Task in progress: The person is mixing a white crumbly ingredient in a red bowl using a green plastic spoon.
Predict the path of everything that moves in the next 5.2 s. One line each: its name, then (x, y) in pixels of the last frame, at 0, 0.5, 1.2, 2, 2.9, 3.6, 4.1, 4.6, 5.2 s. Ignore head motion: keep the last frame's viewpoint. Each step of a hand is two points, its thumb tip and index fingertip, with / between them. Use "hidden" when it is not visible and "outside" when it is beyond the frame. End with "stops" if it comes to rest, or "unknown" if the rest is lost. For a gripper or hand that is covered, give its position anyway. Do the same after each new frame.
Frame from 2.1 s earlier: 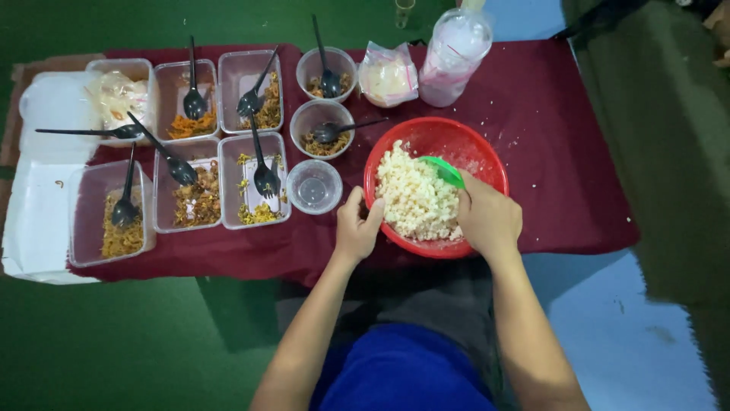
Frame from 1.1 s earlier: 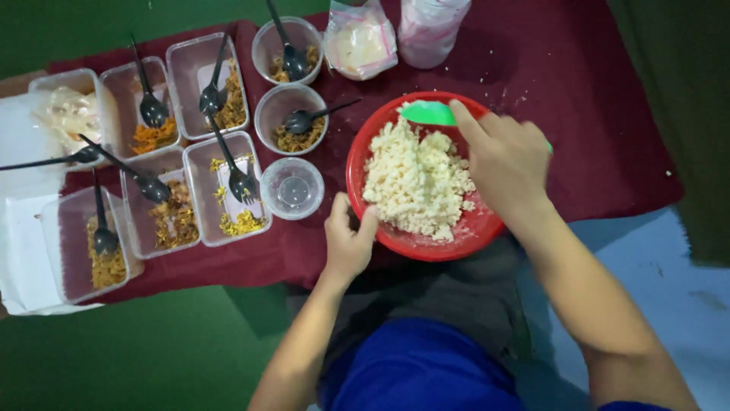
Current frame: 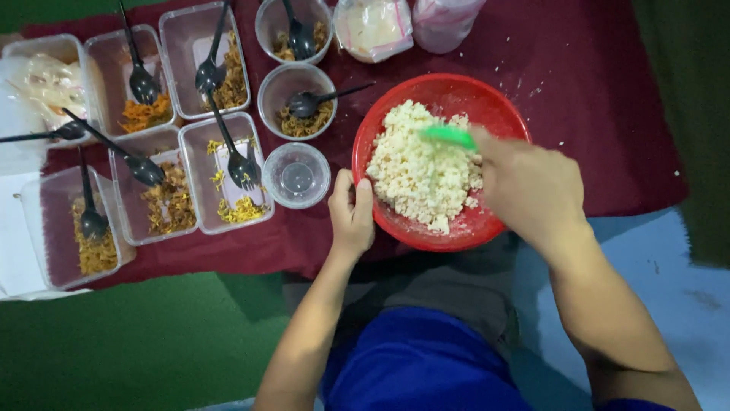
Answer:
green plastic spoon: (456, 137) (452, 139) (445, 114) (480, 158) (458, 177) (433, 187) (455, 199) (451, 213) (434, 163)
right hand: (486, 162)/(473, 145) (480, 167)/(470, 145) (476, 148)/(466, 112) (514, 188)/(509, 173) (491, 201)/(471, 169) (473, 214)/(449, 179) (493, 214)/(472, 189) (485, 219)/(462, 201) (470, 176)/(448, 151)

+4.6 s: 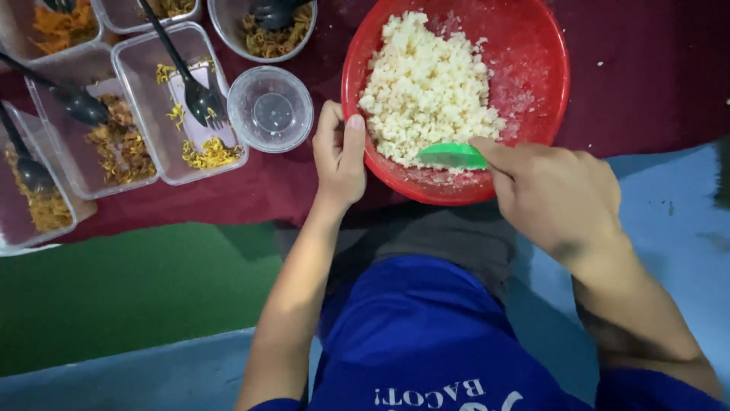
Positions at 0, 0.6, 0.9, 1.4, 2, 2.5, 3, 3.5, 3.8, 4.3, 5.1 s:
green plastic spoon: (461, 156) (445, 93) (441, 73) (447, 24) (440, 51) (426, 79) (490, 30) (488, 80) (483, 100) (457, 113) (469, 128)
right hand: (503, 164)/(474, 142) (491, 111)/(464, 76) (486, 95)/(463, 55) (486, 54)/(470, 2) (468, 81)/(461, 38) (457, 105)/(448, 60) (531, 67)/(517, 14) (527, 114)/(508, 81) (532, 121)/(502, 94) (512, 136)/(479, 101) (528, 153)/(502, 115)

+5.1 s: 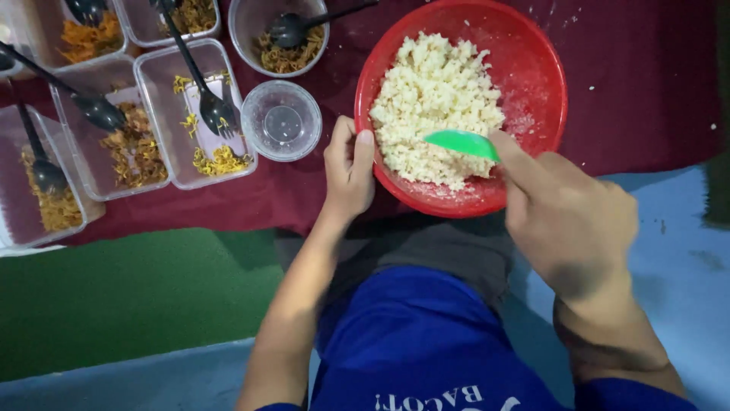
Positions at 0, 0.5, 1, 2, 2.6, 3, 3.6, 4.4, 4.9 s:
red plastic bowl: (461, 107) (459, 110) (458, 112) (458, 113) (466, 121) (466, 124) (469, 129) stops
green plastic spoon: (470, 144) (451, 134) (430, 114) (423, 130) (423, 137) (417, 138) (431, 115) (434, 104) (432, 121)
right hand: (524, 168)/(500, 133) (499, 160)/(473, 122) (486, 139)/(451, 104) (488, 135)/(426, 120) (480, 147)/(425, 130) (483, 146)/(427, 125) (477, 132)/(452, 106) (489, 122)/(454, 86) (483, 135)/(448, 105)

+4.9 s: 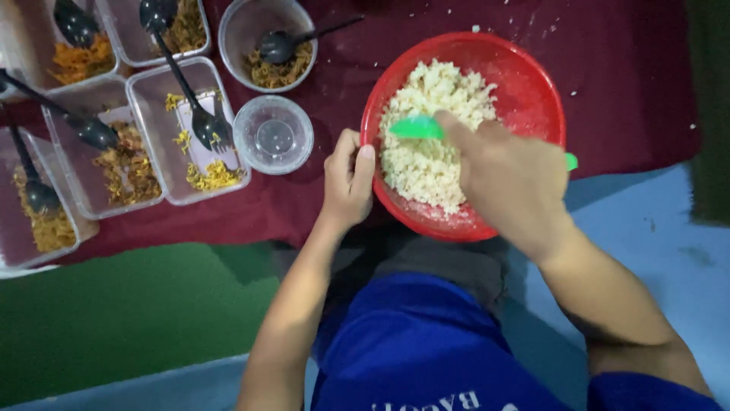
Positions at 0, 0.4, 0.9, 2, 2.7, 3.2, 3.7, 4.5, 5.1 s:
red plastic bowl: (463, 137) (464, 135) (464, 136) (463, 143) (460, 138) (456, 142) (463, 144) (456, 147) (443, 139)
green plastic spoon: (425, 128) (451, 108) (455, 80) (461, 99) (480, 88) (508, 82) (485, 101) (516, 85) (475, 70)
left hand: (365, 146)/(364, 161) (367, 148)/(363, 163) (363, 146)/(369, 154) (365, 147)/(367, 160) (371, 148)/(371, 154) (370, 149)/(370, 155) (359, 139)/(358, 160) (381, 189)/(375, 206) (354, 153)/(351, 162)
right hand: (475, 140)/(440, 112) (503, 129)/(471, 93) (492, 108)/(476, 81) (497, 117)/(475, 85) (500, 111)/(498, 101) (537, 116)/(534, 79) (509, 143)/(508, 96) (545, 125)/(543, 82) (503, 114)/(502, 93)

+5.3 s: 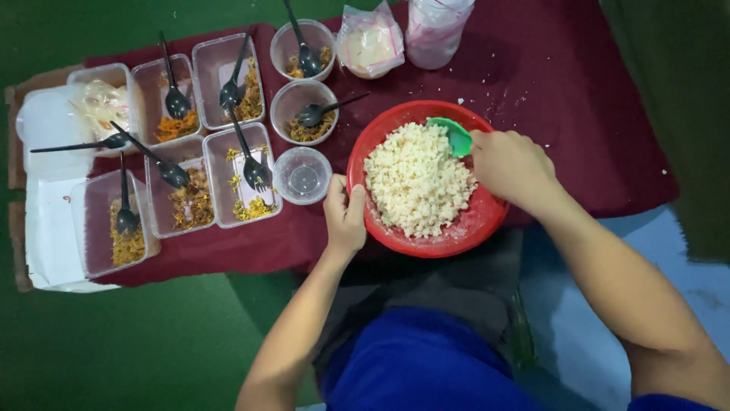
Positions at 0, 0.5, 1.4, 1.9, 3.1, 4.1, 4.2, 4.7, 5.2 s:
green plastic spoon: (457, 137) (443, 159) (450, 142) (463, 143) (424, 188) (429, 200) (424, 204) (424, 150) (413, 145)
right hand: (479, 150)/(480, 152) (468, 183)/(463, 167) (473, 160)/(469, 143) (488, 175)/(489, 155) (465, 204)/(449, 191) (468, 211)/(446, 192) (461, 221)/(444, 199) (462, 162)/(443, 147) (448, 166)/(431, 149)

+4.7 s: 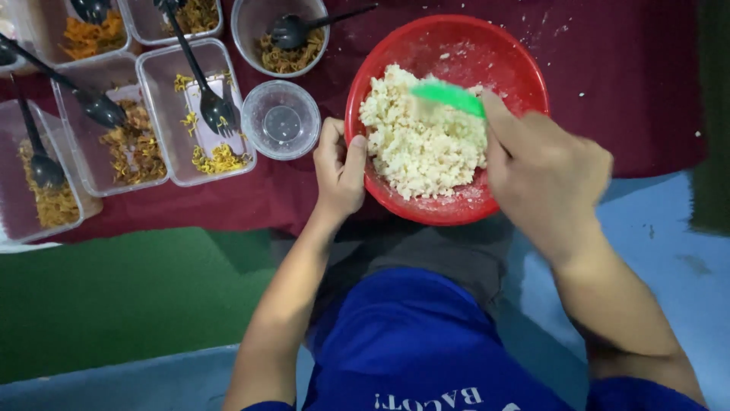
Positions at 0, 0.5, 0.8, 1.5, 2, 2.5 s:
red plastic bowl: (447, 120) (447, 121) (449, 122) (452, 121) (493, 89) (522, 73)
green plastic spoon: (456, 98) (435, 87) (438, 111) (506, 103) (553, 53) (586, 41)
left hand: (358, 136)/(356, 144) (356, 135)/(356, 138) (356, 133)/(356, 139) (359, 132)/(357, 145) (401, 108)/(394, 124) (374, 148)/(361, 149)
right hand: (503, 118)/(483, 96) (478, 119)/(458, 94) (474, 136)/(472, 139) (527, 129)/(531, 104) (571, 80)/(580, 56) (610, 70)/(616, 51)

